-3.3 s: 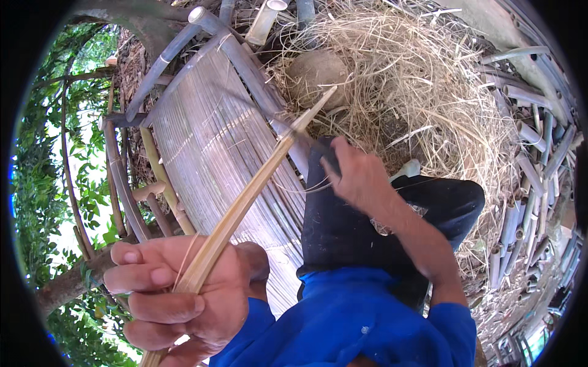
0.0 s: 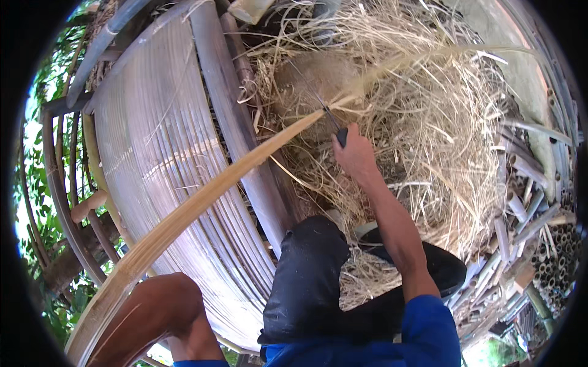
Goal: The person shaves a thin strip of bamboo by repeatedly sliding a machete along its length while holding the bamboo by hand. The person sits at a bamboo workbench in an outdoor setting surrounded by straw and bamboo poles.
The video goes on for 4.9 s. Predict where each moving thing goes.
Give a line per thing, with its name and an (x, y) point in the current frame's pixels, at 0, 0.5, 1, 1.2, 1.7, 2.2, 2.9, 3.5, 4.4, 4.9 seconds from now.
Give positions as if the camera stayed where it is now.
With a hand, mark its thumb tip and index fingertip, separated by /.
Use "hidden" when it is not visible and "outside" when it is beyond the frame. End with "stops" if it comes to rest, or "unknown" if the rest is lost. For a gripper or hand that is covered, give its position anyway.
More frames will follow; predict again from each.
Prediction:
long thin bamboo strip: hidden hidden (127, 266) outside outside outside outside outside (175, 260) outside
machete with black handle: (322, 105) (319, 103) (368, 144) (332, 184) (281, 360) (220, 332) (182, 339) (283, 272) (350, 126) (309, 199)
right hand: (334, 137)/(348, 133) (335, 149)/(347, 144) (371, 205)/(383, 199) (345, 237)/(356, 219) outside (297, 355)/(297, 354) (277, 359)/(280, 358) (300, 302)/(304, 292) (352, 161)/(362, 144) (334, 272)/(351, 259)

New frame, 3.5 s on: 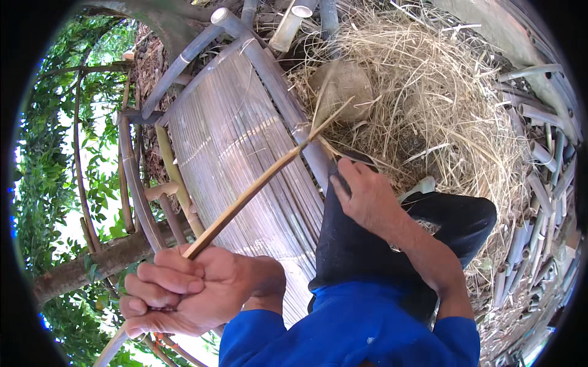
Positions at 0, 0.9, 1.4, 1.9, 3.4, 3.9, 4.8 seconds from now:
long thin bamboo strip: (242, 202) (251, 155) (229, 182) (241, 222) (253, 166) (250, 160) (229, 167)
machete with black handle: (322, 149) (369, 105) (331, 108) (266, 183) (339, 113) (326, 128) (349, 105)
left hand: (126, 329)/(146, 306) (76, 264)/(94, 263) (134, 341)/(142, 305) (180, 358)/(158, 321) (108, 313)/(131, 291) (109, 301)/(118, 283) (101, 280)/(78, 269)
right hand: (338, 181)/(339, 168) (376, 130)/(381, 116) (360, 160)/(370, 151) (316, 224)/(323, 215) (366, 136)/(367, 130) (350, 150)/(353, 140) (369, 139)/(372, 126)

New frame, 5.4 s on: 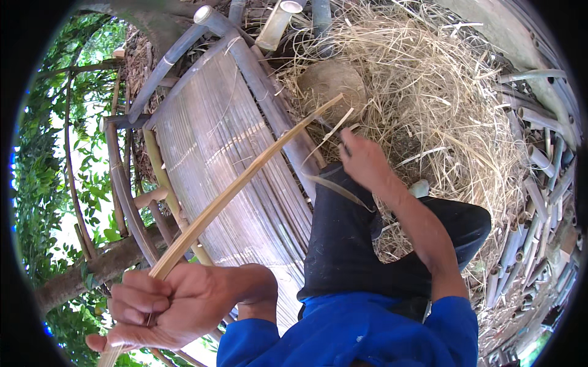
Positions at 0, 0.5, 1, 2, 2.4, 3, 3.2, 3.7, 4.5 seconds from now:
long thin bamboo strip: (225, 198) (205, 196) (225, 205) (200, 5) (142, 88) (317, 194) (317, 201) (340, 175) (336, 191)
machete with black handle: (323, 124) (354, 113) (222, 210) (411, 82) (461, 78) (332, 161) (313, 198) (411, 57) (364, 137)
left hand: (110, 339)/(90, 330) (96, 330)/(88, 304) (125, 364)/(129, 336) (227, 21)/outside (151, 148)/(177, 110) (299, 229)/(326, 215) (300, 240)/(325, 226) (306, 277)/(309, 261) (311, 271)/(323, 253)
right hand: (343, 148)/(344, 138) (368, 143)/(372, 133) (308, 231)/(307, 222) (423, 123)/(432, 123) (451, 133)/(454, 149) (364, 223)/(406, 198) (354, 236)/(395, 213) (443, 108)/(463, 122) (392, 182)/(423, 175)

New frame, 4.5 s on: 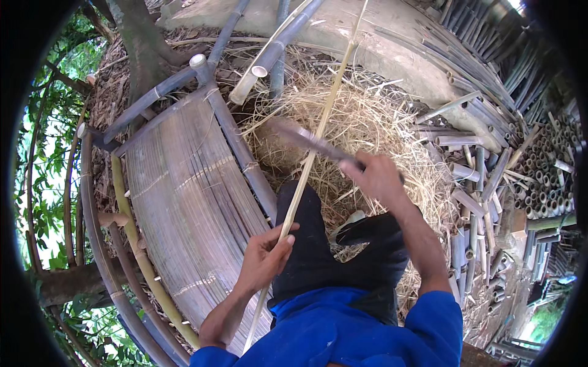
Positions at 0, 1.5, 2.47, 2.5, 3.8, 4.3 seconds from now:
long thin bamboo strip: (307, 171) (297, 196) (320, 199) (325, 204) (248, 219) (279, 202)
machete with black handle: (320, 145) (305, 175) (380, 99) (396, 100) (322, 198) (317, 180)
left hand: (293, 237)/(298, 228) (299, 223)/(302, 212) (280, 294)/(285, 285) (280, 299)/(285, 290) (79, 308)/(104, 296) (216, 252)/(233, 241)
right hand: (340, 166)/(360, 169) (329, 197)/(346, 198) (391, 121)/(397, 137) (403, 115)/(406, 131) (346, 227)/(343, 213) (342, 221)/(342, 200)

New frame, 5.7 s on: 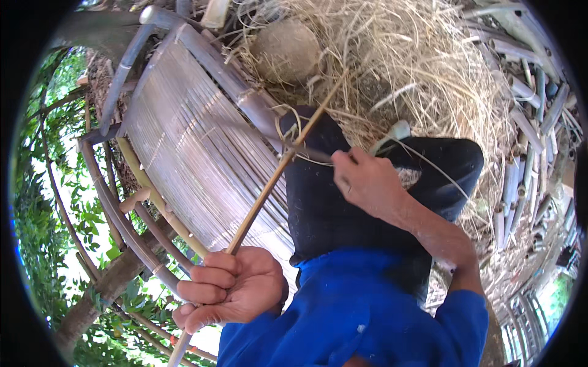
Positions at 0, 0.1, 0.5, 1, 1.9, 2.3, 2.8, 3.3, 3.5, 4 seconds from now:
long thin bamboo strip: (260, 202) (262, 199) (273, 182) (269, 209) (282, 184) (270, 133) (192, 194) (204, 149) (214, 143) (224, 131)
machete with black handle: (289, 147) (272, 159) (364, 89) (310, 151) (327, 114) (365, 89) (321, 82) (222, 137) (243, 98) (270, 89)
left hand: (187, 335)/(206, 310) (189, 338)/(204, 314) (195, 360)/(201, 326) (205, 354)/(205, 322) (210, 357)/(218, 328) (225, 203)/(242, 183) outside (133, 329)/(151, 285) (128, 329)/(148, 285) (103, 294)/(133, 275)
right hand: (338, 174)/(343, 165) (335, 173)/(338, 164) (373, 111)/(377, 106) (344, 176)/(350, 171) (356, 142)/(358, 132) (374, 112)/(379, 107) (341, 113)/(345, 103) (291, 145)/(294, 136) (288, 121)/(291, 115) (309, 101)/(311, 95)

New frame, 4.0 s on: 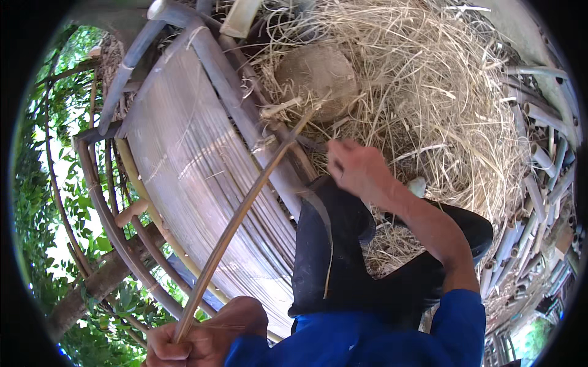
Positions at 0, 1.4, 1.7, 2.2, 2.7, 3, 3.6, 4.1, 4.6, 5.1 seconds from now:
long thin bamboo strip: (239, 216) (221, 219) (204, 262) (198, 261) (230, 215) (232, 210) (201, 247) (223, 272) (243, 243) (250, 212)
machete with black handle: (294, 138) (347, 92) (299, 140) (223, 218) (305, 125) (263, 167) (331, 102) (207, 289) (259, 175) (311, 120)
left hand: outside outside/(157, 365) outside outside outside outside outside/(136, 366) outside outside outside
right hand: (337, 162)/(340, 156) (357, 119)/(360, 108) (329, 170)/(333, 160) (296, 216)/(299, 215) (333, 138)/(336, 131) (325, 157)/(323, 153) (356, 134)/(358, 129) (299, 272)/(301, 258) (324, 180)/(327, 169) (335, 133)/(338, 125)

